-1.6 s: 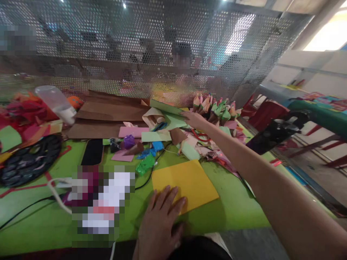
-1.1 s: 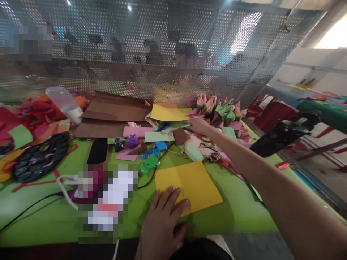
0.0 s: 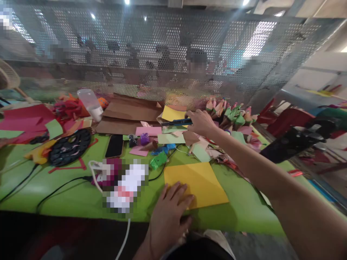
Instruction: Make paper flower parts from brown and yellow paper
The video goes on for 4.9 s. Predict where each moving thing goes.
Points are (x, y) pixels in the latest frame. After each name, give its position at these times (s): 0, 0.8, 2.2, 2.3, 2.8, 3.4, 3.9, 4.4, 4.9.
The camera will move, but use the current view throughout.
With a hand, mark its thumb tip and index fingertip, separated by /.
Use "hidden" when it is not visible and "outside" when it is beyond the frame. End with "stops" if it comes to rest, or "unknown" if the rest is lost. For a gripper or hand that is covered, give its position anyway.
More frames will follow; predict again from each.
blue utility knife: (179, 122) (294, 226) (286, 230) (287, 231) (279, 235) (261, 236) (260, 239) (232, 239) (228, 244)
left hand: (191, 217)/(194, 197) (216, 196)/(221, 182) unknown
right hand: (189, 126)/(186, 119) (284, 240)/(266, 205) (281, 242)/(260, 214) (282, 243)/(260, 215) (271, 244)/(250, 217) (256, 246)/(237, 217) (256, 249)/(236, 219) (230, 247)/(213, 220) (228, 249)/(210, 223)

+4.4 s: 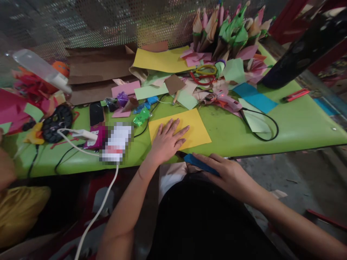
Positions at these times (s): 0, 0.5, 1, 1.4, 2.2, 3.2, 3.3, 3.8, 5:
blue utility knife: (200, 164) (199, 166) (196, 140) (193, 119) (149, 87) stops
yellow paper sheet: (180, 131) (182, 134) (182, 135) (182, 136) (181, 135) (169, 77) (170, 74) (174, 82) (165, 130)
yellow paper sheet: hidden hidden hidden hidden hidden (170, 69) (171, 67) (173, 77) (165, 77)
left hand: (183, 140)/(188, 126) (170, 139)/(175, 126) unknown

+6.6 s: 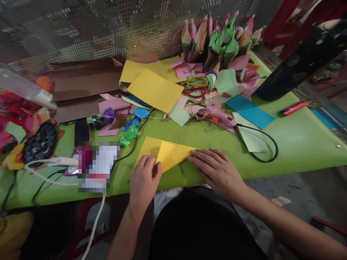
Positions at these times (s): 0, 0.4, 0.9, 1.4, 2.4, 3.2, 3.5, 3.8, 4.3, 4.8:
left hand: (158, 162)/(157, 169) (157, 160)/(157, 166) (157, 158)/(157, 165) (156, 159)/(157, 165) (156, 161)/(155, 166) (160, 163)/(167, 156) (181, 180)/(181, 162) (187, 185)/(182, 161) (187, 184)/(182, 162) (184, 184)/(181, 162)

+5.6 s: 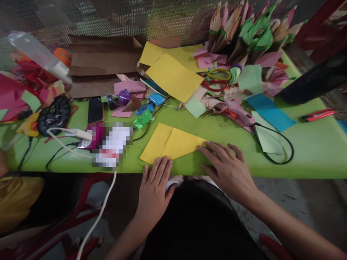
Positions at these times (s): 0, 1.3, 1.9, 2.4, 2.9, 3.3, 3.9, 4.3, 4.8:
yellow paper sheet: (171, 144) (180, 149) (191, 155) (186, 129) (188, 137) (193, 145) (185, 145) (182, 157) (194, 141)
left hand: (173, 181)/(172, 160) (171, 154)/(159, 135) (176, 152)/(174, 145) (165, 128)/(166, 126) (165, 132)/(165, 131) (161, 133)/(162, 131) (164, 130)/(160, 123) (180, 130)/(188, 111) (189, 158)/(189, 134)
right hand: (203, 162)/(198, 148) (190, 149)/(187, 135) (188, 147)/(187, 138) (193, 131)/(194, 124) (195, 132)/(192, 125) (198, 133)/(198, 127) (204, 130)/(197, 133) (184, 146)/(186, 143) (197, 150)/(201, 148)

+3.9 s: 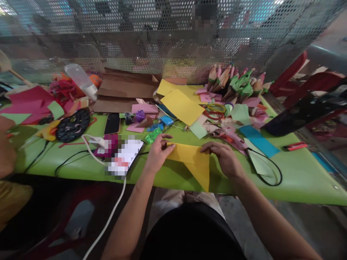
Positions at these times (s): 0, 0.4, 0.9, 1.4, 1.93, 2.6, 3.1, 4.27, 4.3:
yellow paper sheet: (192, 160) (191, 170) (200, 158) (202, 164) (206, 173) (202, 165) stops
left hand: (176, 145)/(172, 139) (190, 146)/(197, 131) (195, 173)/(196, 151) (191, 178)/(197, 153) (186, 183)/(199, 179) (191, 175)/(189, 181) (188, 173)/(187, 180) (215, 199)/(214, 173) (214, 198)/(213, 173)
right hand: (209, 148)/(202, 150) (193, 160)/(194, 158) (204, 165)/(206, 164) (222, 172)/(221, 169) (231, 177)/(223, 176) (226, 170)/(229, 176) (223, 169)/(229, 176) (233, 172)/(226, 162) (230, 176)/(223, 164)

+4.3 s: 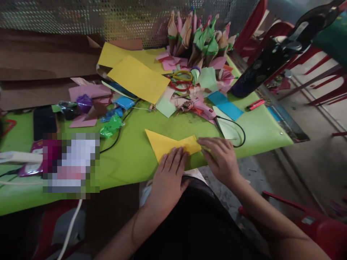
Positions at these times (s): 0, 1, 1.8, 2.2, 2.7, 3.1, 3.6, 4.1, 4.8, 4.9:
yellow paper sheet: (172, 147) (170, 147) (157, 146) stops
yellow paper sheet: (139, 79) (139, 79) (139, 79) (134, 81) (127, 59) (134, 64) stops
left hand: (189, 176)/(186, 153) (178, 174)/(178, 156) (173, 167)/(171, 152) (174, 168)/(172, 150) (173, 169)/(172, 150) (173, 168)/(173, 149) (168, 164)/(172, 148) (168, 164)/(172, 147) (173, 168)/(172, 150) (174, 169)/(173, 150)
right hand: (201, 152)/(192, 142) (196, 164)/(185, 155) (188, 79)/(184, 80) (160, 93)/(149, 89) (148, 70)/(141, 67) (170, 68)/(165, 69) (214, 84)/(209, 84) (216, 83)/(210, 81) (170, 85)/(164, 83) (161, 89)/(155, 88)

